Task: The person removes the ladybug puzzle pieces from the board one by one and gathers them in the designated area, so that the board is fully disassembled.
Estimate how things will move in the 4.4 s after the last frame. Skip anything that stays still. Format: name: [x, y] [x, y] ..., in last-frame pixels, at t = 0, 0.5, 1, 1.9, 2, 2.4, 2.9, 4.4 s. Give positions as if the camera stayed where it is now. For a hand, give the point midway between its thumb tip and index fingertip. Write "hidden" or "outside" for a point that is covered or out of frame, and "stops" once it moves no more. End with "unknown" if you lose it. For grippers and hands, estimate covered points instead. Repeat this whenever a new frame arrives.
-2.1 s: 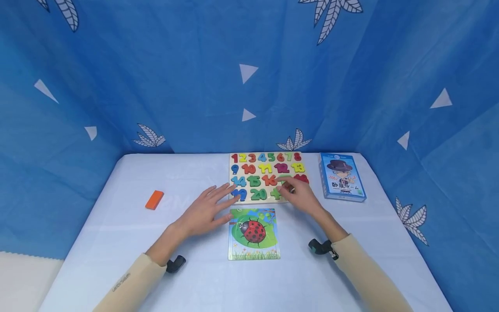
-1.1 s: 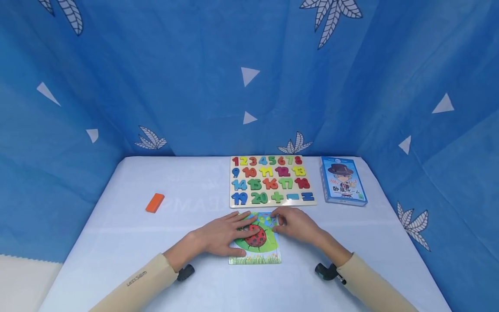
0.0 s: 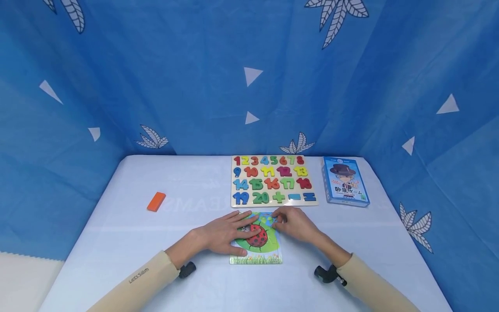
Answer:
blue and green corner jigsaw piece: [268, 221] [269, 221] [269, 220] [269, 220] [269, 220] [269, 220] [274, 220] [301, 219]
right hand: [272, 225] [273, 223] [273, 220] [273, 219] [272, 219] [273, 219] [278, 218] [305, 215]

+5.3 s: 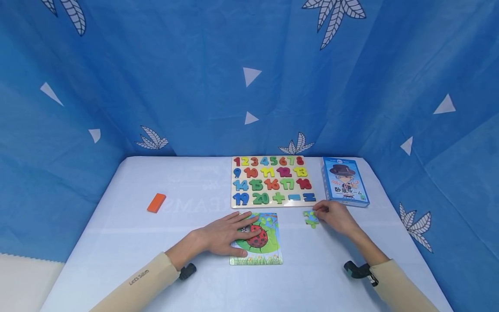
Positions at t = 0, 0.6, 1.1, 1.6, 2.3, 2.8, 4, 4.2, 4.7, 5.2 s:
right hand: [315, 214] [320, 214] [322, 214] [322, 215] [322, 215] [294, 217] [272, 229] [271, 229] [266, 230] [264, 228]

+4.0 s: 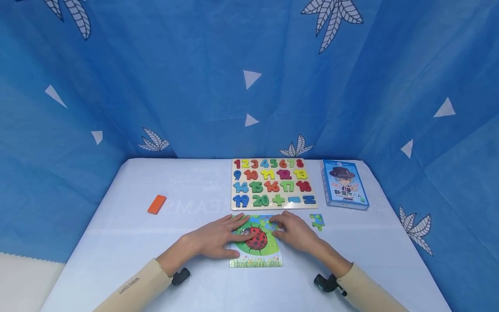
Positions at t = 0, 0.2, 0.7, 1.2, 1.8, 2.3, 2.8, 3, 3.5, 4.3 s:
right hand: [271, 230] [270, 231] [265, 232] [263, 230] [264, 229] [264, 229] [262, 229] [262, 229] [259, 226] [259, 226]

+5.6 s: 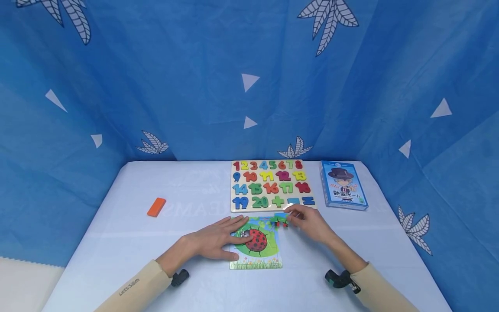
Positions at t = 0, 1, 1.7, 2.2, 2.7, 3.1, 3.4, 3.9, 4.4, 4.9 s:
jigsaw piece with red ladybug back: [280, 220] [294, 221] [300, 221] stops
right hand: [286, 218] [300, 218] [306, 219] [308, 218] [308, 218] [308, 219] [307, 220] [307, 221] [307, 221] [302, 218]

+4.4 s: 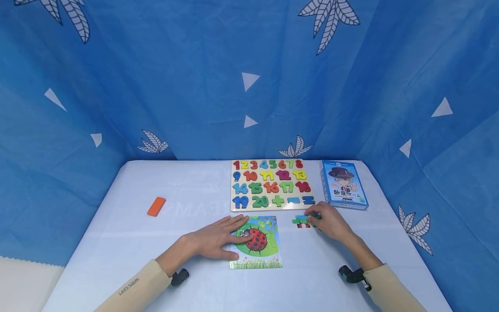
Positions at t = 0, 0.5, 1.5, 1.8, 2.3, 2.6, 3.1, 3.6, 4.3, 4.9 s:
right hand: [307, 220] [302, 217] [254, 237] [253, 236] [249, 237] [247, 238] [246, 238] [246, 238] [246, 238] [242, 230]

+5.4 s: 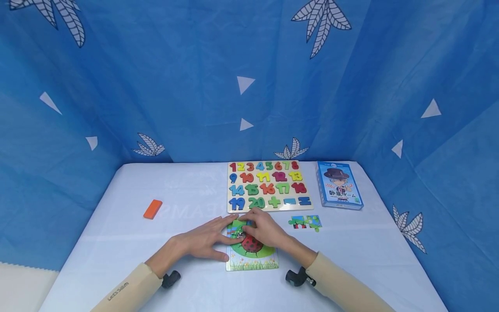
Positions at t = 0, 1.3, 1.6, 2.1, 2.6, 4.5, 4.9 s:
jigsaw piece with ladybug head: [239, 226] [260, 222] [268, 221] [278, 223] [283, 223] stops
right hand: [239, 227] [259, 218] [269, 217] [278, 219] [283, 220] stops

